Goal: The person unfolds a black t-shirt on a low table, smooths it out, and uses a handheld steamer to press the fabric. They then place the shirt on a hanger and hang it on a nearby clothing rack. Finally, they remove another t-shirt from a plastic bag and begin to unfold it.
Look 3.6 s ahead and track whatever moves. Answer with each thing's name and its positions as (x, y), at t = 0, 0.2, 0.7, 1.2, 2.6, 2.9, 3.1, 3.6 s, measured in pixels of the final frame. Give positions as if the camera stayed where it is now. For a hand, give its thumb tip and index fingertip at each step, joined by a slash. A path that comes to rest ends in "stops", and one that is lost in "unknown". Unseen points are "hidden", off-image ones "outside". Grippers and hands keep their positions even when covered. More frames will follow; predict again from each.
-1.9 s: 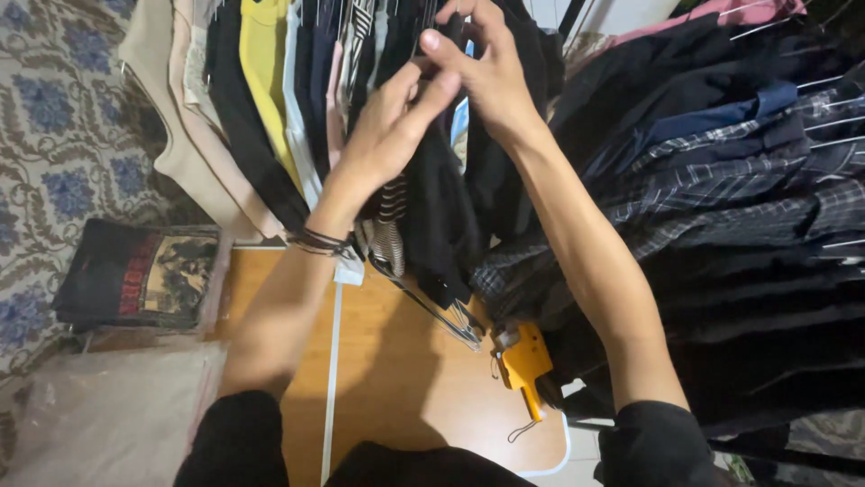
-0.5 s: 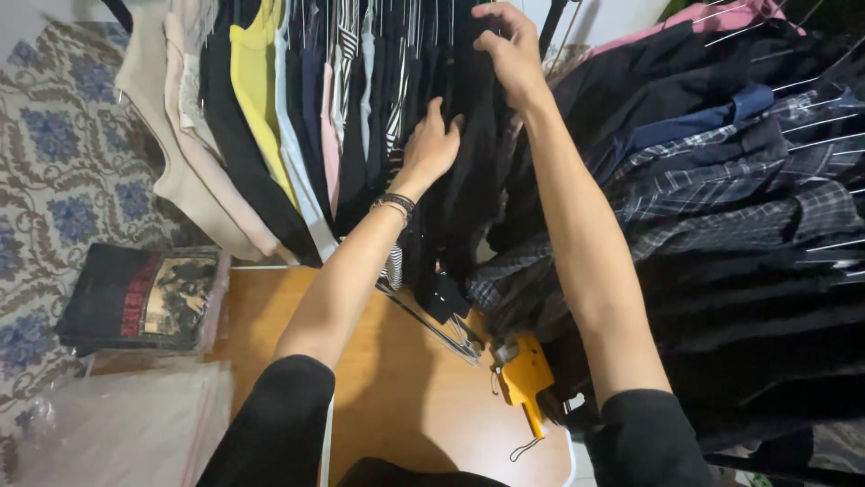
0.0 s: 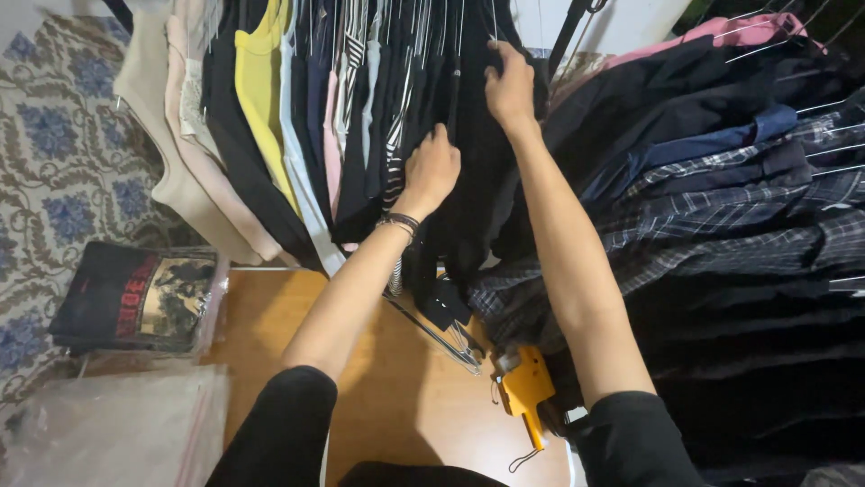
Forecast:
black top with white stitching on a hanger: (492, 176) (492, 176) (488, 185) (491, 162) hidden hidden (640, 411) (640, 339)
left hand: (450, 146)/(440, 126) (454, 166)/(441, 138) (465, 193)/(451, 164) (450, 239)/(440, 196) (515, 239)/(524, 229) (553, 268)/(559, 259) (609, 296)/(590, 302) (621, 318)/(598, 315)
right hand: (487, 69)/(491, 41) (479, 62)/(494, 31) (467, 81)/(477, 78) (511, 41)/(519, 46) unknown

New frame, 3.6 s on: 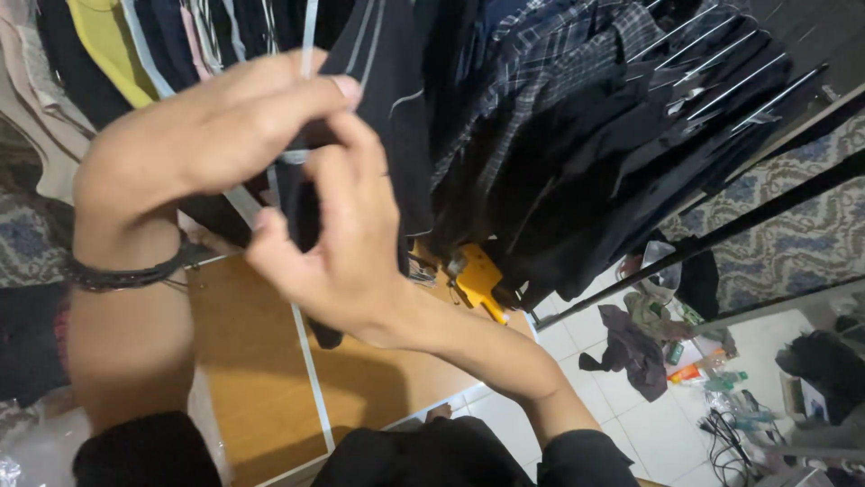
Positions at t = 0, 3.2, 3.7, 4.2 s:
black top with white stitching on a hanger: (378, 135) (407, 103) hidden hidden
left hand: (333, 110)/(339, 128) outside unknown
right hand: (270, 219)/(304, 168) (633, 81)/(666, 51) (681, 132)/(711, 105) (666, 133)/(699, 112)

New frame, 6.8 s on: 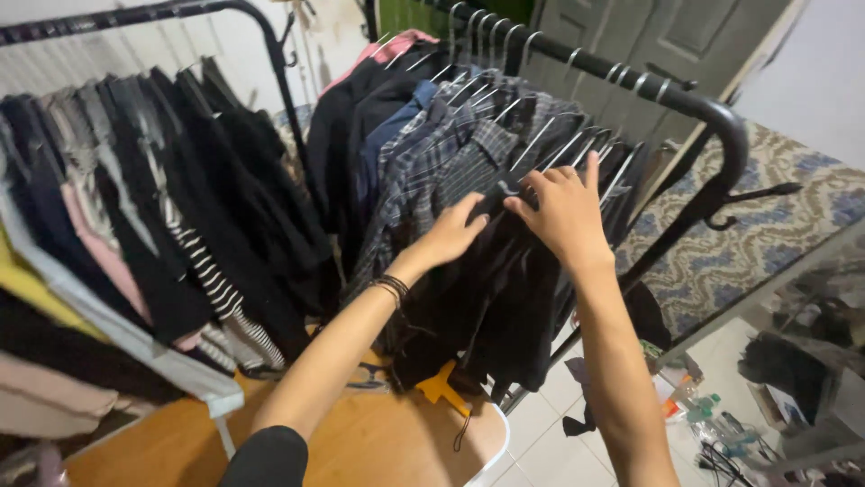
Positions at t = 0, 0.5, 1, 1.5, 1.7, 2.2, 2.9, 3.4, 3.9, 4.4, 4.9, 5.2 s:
left hand: (485, 215)/(480, 196) (421, 305)/(423, 296) outside outside outside outside outside outside outside outside outside outside
right hand: (503, 212)/(523, 192) (402, 295)/(403, 275) outside/(305, 480) outside outside outside outside outside outside outside outside outside

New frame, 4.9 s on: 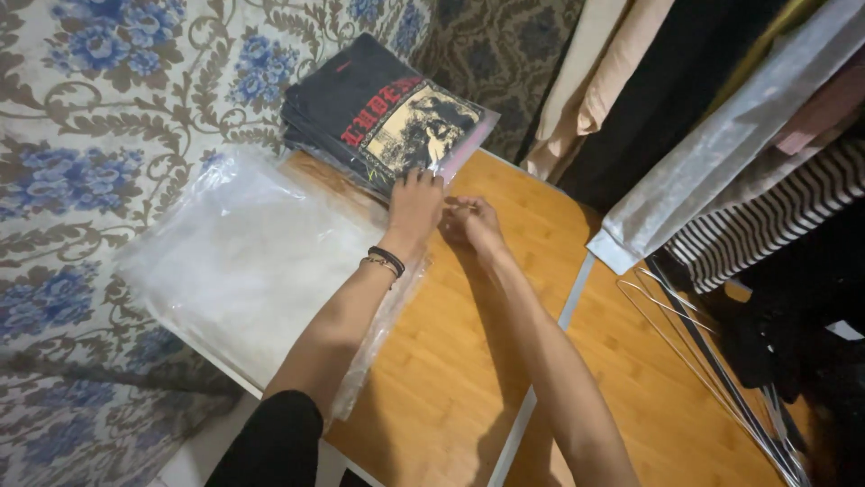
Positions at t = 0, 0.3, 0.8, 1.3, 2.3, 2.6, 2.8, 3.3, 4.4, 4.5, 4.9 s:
black t-shirt with red lettering and beige print: (389, 118) (395, 135) (457, 227) (523, 374) (539, 436) (543, 434) (542, 431) (541, 435) (547, 445) stops
clear plastic bag with pink strip: (395, 120) (401, 138) (463, 229) (529, 380) (543, 442) (546, 441) (545, 438) (545, 441) (549, 452) stops
left hand: (431, 204)/(435, 182) (435, 204)/(438, 190) (489, 317)/(498, 293) outside/(561, 481) outside outside outside outside outside outside outside
right hand: (455, 209)/(456, 202) (467, 185)/(449, 188) (490, 254)/(479, 250) (560, 421)/(539, 413) outside outside outside outside outside outside outside

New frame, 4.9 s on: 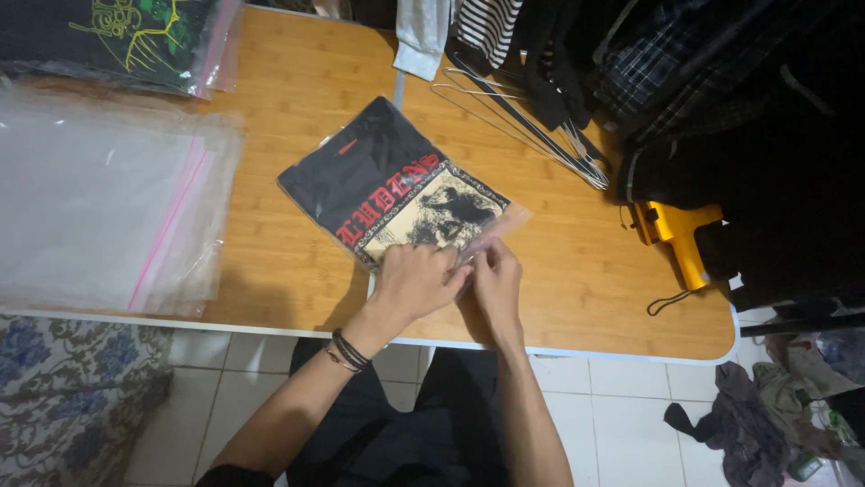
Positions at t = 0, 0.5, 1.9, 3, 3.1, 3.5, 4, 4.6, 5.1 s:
black t-shirt with red lettering and beige print: (396, 192) (398, 195) (403, 200) (445, 245) (461, 261) (545, 299) (574, 308) (565, 282) (565, 282)
clear plastic bag with pink strip: (400, 196) (402, 199) (410, 208) (425, 226) (421, 224) (417, 217) (379, 179) (358, 165) (370, 160)
left hand: (466, 266)/(451, 262) (474, 245)/(490, 224) (411, 203)/(404, 183) (354, 190)/(344, 162) (354, 192)/(343, 161) (353, 191)/(338, 157) (321, 170)/(303, 144) (425, 260)/(424, 258) (429, 258)/(433, 250)
right hand: (479, 250)/(471, 250) (484, 251)/(473, 255) (485, 256)/(505, 255) (526, 293)/(526, 302) (552, 307)/(552, 314) (645, 328)/(644, 336) (676, 342)/(681, 352) (530, 272)/(534, 261) (437, 231)/(451, 231)

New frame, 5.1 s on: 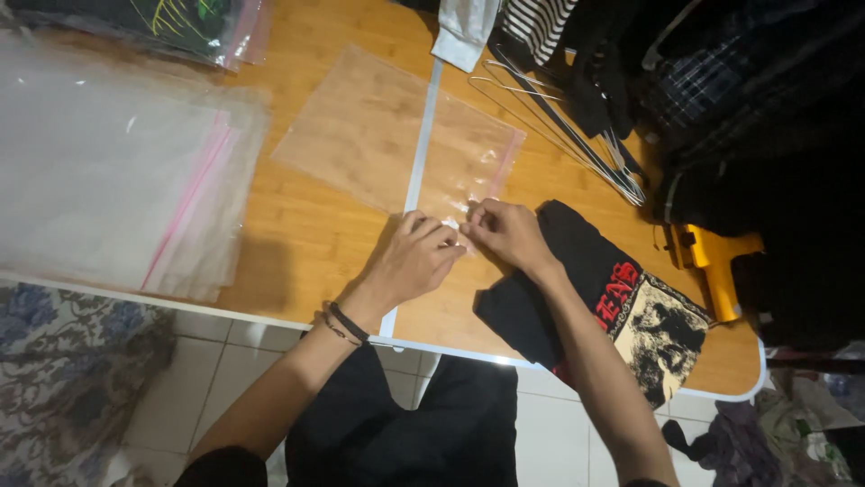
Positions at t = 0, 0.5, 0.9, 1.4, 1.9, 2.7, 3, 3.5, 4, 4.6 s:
clear plastic bag with pink strip: (401, 145) (395, 145) (395, 148) (396, 147) (394, 152) (394, 150) (391, 153) (388, 162) (382, 164) (388, 163)
left hand: (456, 257)/(461, 249) (461, 264)/(459, 256) (459, 263)/(464, 252) (457, 266)/(463, 251) (466, 271)/(470, 233) (473, 271)/(468, 232) (475, 277)/(465, 241) (480, 284)/(470, 224) (485, 280)/(468, 223) (475, 266)/(469, 221)
right hand: (464, 227)/(478, 228) (465, 242)/(475, 238) (467, 240)/(480, 238) (476, 222)/(494, 222) (472, 221)/(496, 223) (473, 218)/(494, 218) (480, 206)/(497, 207) stops

